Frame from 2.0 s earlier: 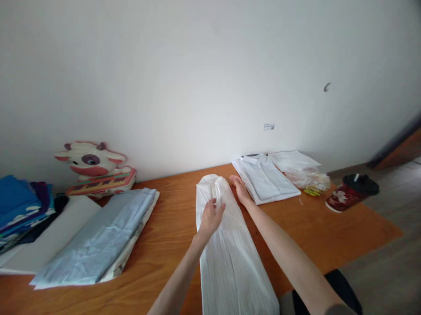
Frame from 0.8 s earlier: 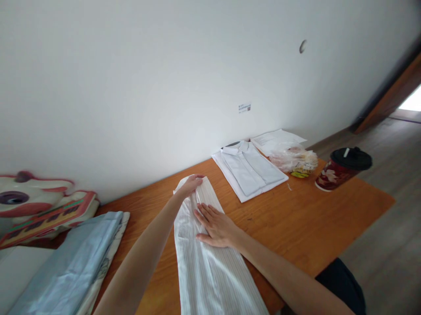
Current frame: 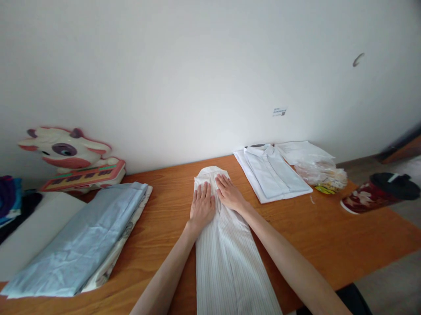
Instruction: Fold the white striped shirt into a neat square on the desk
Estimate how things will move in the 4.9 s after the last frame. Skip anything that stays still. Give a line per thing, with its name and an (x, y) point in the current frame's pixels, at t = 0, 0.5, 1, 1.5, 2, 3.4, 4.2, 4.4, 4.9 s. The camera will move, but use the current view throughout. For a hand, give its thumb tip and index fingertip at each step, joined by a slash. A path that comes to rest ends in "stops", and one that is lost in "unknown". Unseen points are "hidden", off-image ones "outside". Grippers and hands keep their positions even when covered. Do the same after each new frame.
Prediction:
white striped shirt: (226, 243) (227, 247) (227, 250) (227, 252) (227, 257) (233, 297) outside outside (225, 266)
left hand: (213, 198)/(211, 185) (212, 194)/(210, 182) (212, 195)/(209, 182) (212, 195)/(209, 182) (216, 196)/(216, 184) outside outside outside/(202, 287) (202, 247)/(210, 242)
right hand: (218, 192)/(215, 180) (214, 193)/(212, 182) (213, 211)/(213, 195) (213, 213)/(214, 195) (212, 212)/(214, 197) outside outside (278, 307)/(268, 277) (234, 247)/(231, 233)

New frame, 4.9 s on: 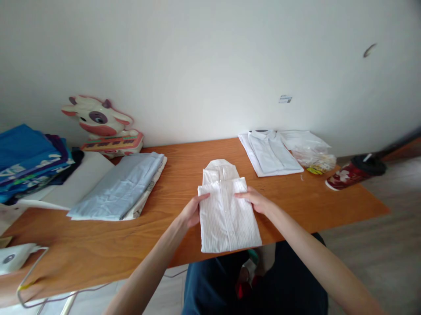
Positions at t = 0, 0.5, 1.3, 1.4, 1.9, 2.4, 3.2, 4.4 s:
white striped shirt: (227, 210) (223, 192) (222, 192) (223, 195) (225, 201) (225, 205) (227, 207) (224, 204)
left hand: (211, 196)/(216, 196) (212, 171)/(212, 170) (209, 219)/(207, 221) (210, 220)/(203, 231) (210, 225)/(201, 241) (209, 232)/(206, 231) (205, 208)/(200, 201) (208, 224)/(204, 208)
right hand: (234, 197)/(232, 191) (228, 175)/(229, 170) (246, 216)/(246, 216) (246, 217)/(250, 224) (248, 221)/(251, 226) (250, 228)/(251, 227) (246, 204)/(245, 188) (249, 213)/(247, 198)

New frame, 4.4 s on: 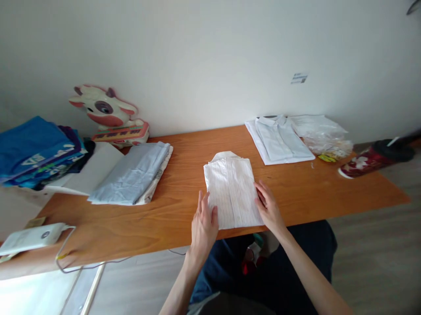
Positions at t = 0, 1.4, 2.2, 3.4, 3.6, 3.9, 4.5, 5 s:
white striped shirt: (232, 191) (236, 197) (234, 196) (237, 211) (228, 213) (235, 215) (237, 220) (223, 203)
left hand: (216, 208)/(212, 194) (211, 168)/(210, 160) (229, 182)/(230, 167) (218, 263)/(214, 258) (230, 257)/(238, 249) (210, 207)/(215, 198) (213, 182)/(211, 178) (208, 174)/(206, 176)
right hand: (257, 199)/(254, 185) (251, 170)/(247, 158) (234, 176)/(230, 166) (248, 245)/(232, 232) (258, 242)/(246, 231) (273, 237)/(267, 227) (267, 233)/(268, 234) (240, 188)/(247, 193)

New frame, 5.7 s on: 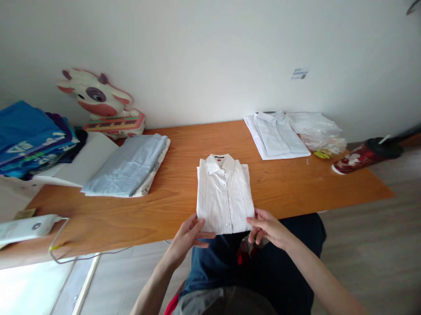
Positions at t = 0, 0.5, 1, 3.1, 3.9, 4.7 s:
white striped shirt: (224, 196) (224, 197) (227, 204) (229, 199) (230, 203) (231, 196)
left hand: (206, 220)/(207, 215) (208, 221)/(208, 227) (210, 229)/(207, 239) (210, 171)/(210, 177) (208, 240)/(204, 232) (224, 255)/(229, 256)
right hand: (245, 217)/(245, 217) (248, 221)/(243, 227) (252, 231)/(250, 237) (242, 191)/(243, 176) (233, 181)/(234, 165) (210, 182)/(210, 168)

